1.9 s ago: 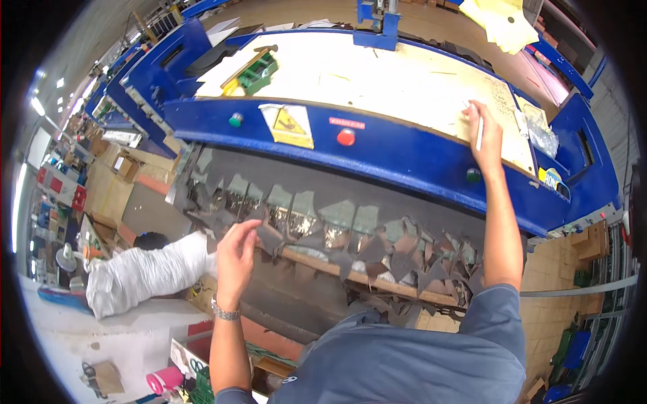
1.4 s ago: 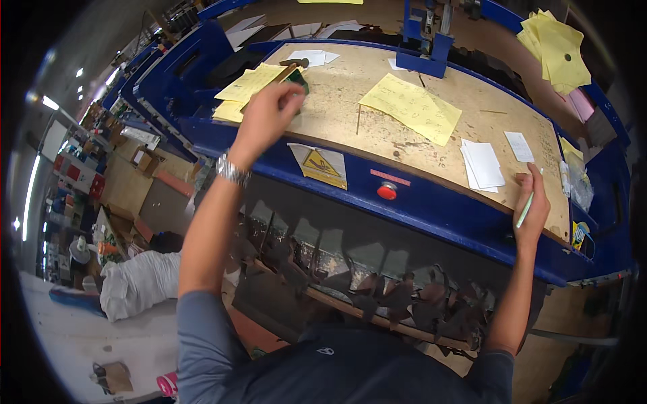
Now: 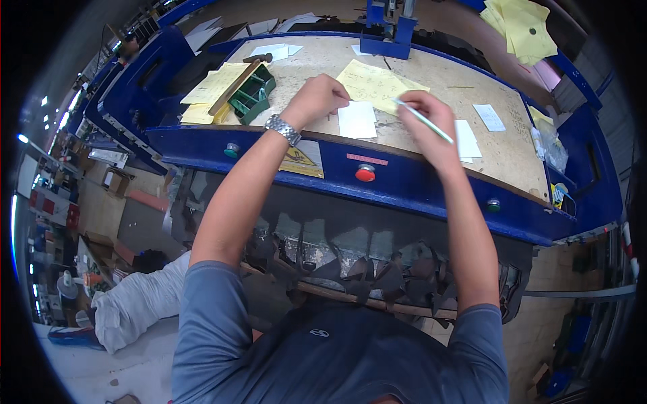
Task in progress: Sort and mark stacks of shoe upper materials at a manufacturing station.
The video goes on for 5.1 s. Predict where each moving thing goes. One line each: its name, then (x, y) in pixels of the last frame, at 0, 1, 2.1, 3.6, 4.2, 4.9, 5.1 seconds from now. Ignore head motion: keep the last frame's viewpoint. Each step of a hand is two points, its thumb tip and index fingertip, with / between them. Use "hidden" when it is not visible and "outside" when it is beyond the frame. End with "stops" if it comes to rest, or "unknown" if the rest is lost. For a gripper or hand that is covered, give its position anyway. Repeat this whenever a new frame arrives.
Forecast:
white pen: (427, 121) (394, 90) hidden hidden hidden hidden hidden
white paper label: (357, 119) (368, 120) (257, 366) outside stops
green-handled scissors: hidden hidden hidden hidden outside (220, 376) (220, 376)
left hand: (345, 104)/(346, 102) (352, 102)/(352, 99) (253, 394)/(254, 392) outside outside outside outside
right hand: (405, 106)/(404, 103) (373, 105)/(375, 105) (295, 313)/(289, 306) outside outside (220, 368)/(216, 370) (221, 367)/(217, 364)

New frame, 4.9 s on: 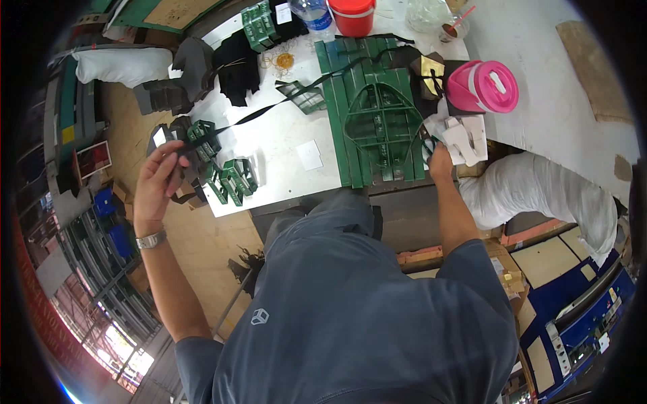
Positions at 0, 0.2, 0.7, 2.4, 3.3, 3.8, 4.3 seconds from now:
short black strap: (202, 139) (197, 132) (173, 145) (202, 194) (204, 216) (232, 197) (272, 204)
long black strap: (354, 63) (351, 63) (341, 64) (352, 60) (343, 64) stops
green-handled scissors: (428, 142) (427, 150) (353, 159) (272, 110) (334, 99) (438, 155) (416, 153)
left hand: (172, 157)/(181, 145) (157, 156)/(166, 140) (152, 163)/(160, 145) (187, 219)/(188, 201) (190, 227)/(191, 211) (212, 219)/(212, 203) (267, 220)/(267, 207)
right hand: (431, 158)/(436, 148) (430, 170)/(438, 167) (356, 162)/(351, 175) (274, 113)/(286, 131) (332, 113)/(347, 120) (432, 169)/(447, 172) (360, 171)/(360, 144)

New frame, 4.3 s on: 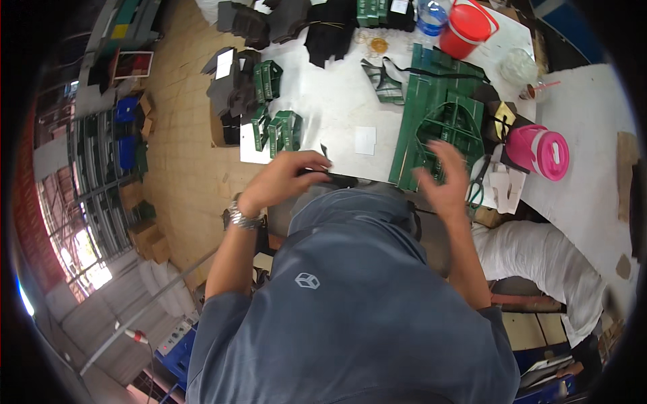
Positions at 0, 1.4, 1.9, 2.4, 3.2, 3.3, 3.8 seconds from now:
short black strap: (323, 167) (344, 153) (315, 162) (331, 132) (326, 137) (318, 134) (340, 118)
green cutting die: (285, 132) (283, 132) (269, 123) stops
left hand: (322, 177)/(327, 166) (300, 145)/(310, 129) (296, 139)/(302, 125) (292, 141)/(293, 145) (287, 161)/(285, 163) (281, 164)/(276, 163) (204, 23)/(208, 23)
right hand: (424, 174)/(435, 150) (340, 169)/(344, 168) (312, 175)/(315, 174) (368, 125)/(375, 126) (371, 119)/(376, 116) (363, 111)/(367, 106) (264, 12)/(277, 21)

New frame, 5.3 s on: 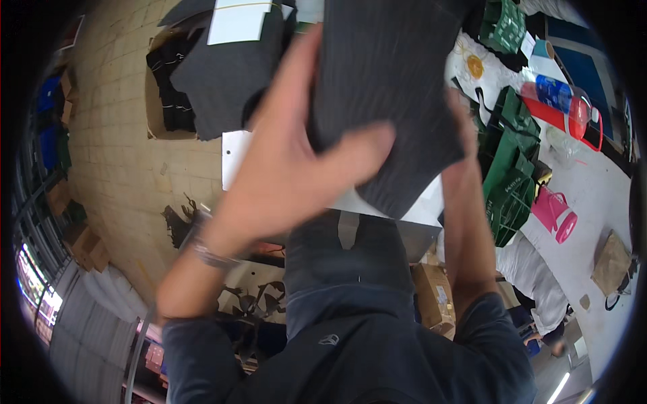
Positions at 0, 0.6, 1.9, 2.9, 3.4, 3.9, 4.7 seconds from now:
short black strap: (406, 152) (406, 152) (406, 152) (394, 154) (398, 147) (351, 170) (351, 170)
stack of dark gray shoe pieces: (389, 96) (362, 176) (380, 170) (387, 180) stops
left hand: (384, 143)/(329, 34) (368, 209)/(337, 176) (385, 184)/(352, 151) (326, 186)/(320, 173) (324, 177)/(325, 174) (331, 212)/(328, 201) (291, 221)/(287, 213)
right hand: (437, 90)/(416, 72) (388, 166)/(381, 156) (394, 185)/(403, 157) (445, 157)/(447, 153) (454, 142)/(456, 136) outside outside

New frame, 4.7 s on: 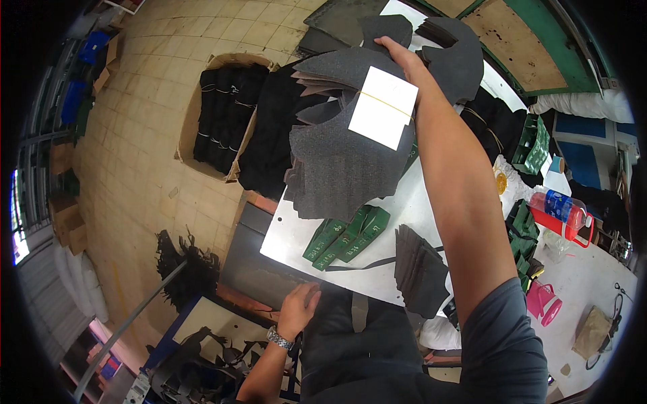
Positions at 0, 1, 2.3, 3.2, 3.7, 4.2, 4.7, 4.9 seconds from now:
short black strap: (384, 262) (384, 262) (384, 262) (384, 262) (384, 262) (384, 262) (437, 241) (433, 241)
stack of dark gray shoe pieces: (386, 31) (451, 313) (455, 326) (455, 316) (452, 306) (435, 284) (431, 287) (429, 286)
left hand: (318, 295)/(316, 287) (401, 298)/(401, 277) (444, 344)/(434, 262) (428, 324)/(411, 260) (436, 339)/(418, 309) (431, 324)/(404, 298) (425, 323)/(399, 296) (421, 322)/(398, 295)
right hand: (371, 40)/(373, 50) (456, 341)/(455, 299) (446, 350)/(454, 308) (450, 336)/(471, 291) (460, 305)/(448, 253) (462, 245)/(468, 221) (468, 250)/(468, 247) (471, 250)/(473, 242)

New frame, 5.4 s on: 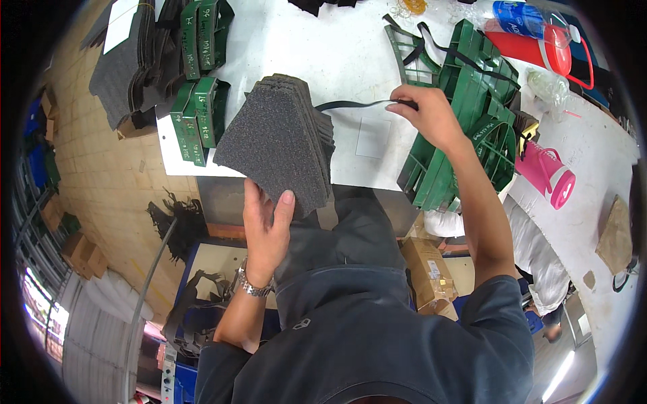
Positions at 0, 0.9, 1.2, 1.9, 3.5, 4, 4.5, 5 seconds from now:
white paper label: (372, 138) (372, 138) (372, 138) (372, 138) (372, 138) (371, 143) (331, 153) (287, 160)
short black strap: (342, 104) (234, 156) (257, 142) (255, 144) (335, 108) (338, 104) (298, 177) (273, 196)
stack of dark gray shoe pieces: (275, 141) (284, 131) stops
left hand: (288, 193)/(263, 162) (244, 159)/(255, 164) (244, 153)/(250, 161) (243, 138)/(245, 144) (301, 137)/(310, 133) (299, 151)/(307, 147) (288, 188)/(292, 186) (263, 198)/(264, 192)
right hand: (396, 112)/(398, 110) (364, 149)/(291, 160) (362, 149)/(296, 150) (358, 147)/(292, 151) (381, 114)/(364, 99) (379, 140)/(389, 126) (367, 119)/(368, 83) (319, 125)/(313, 96)

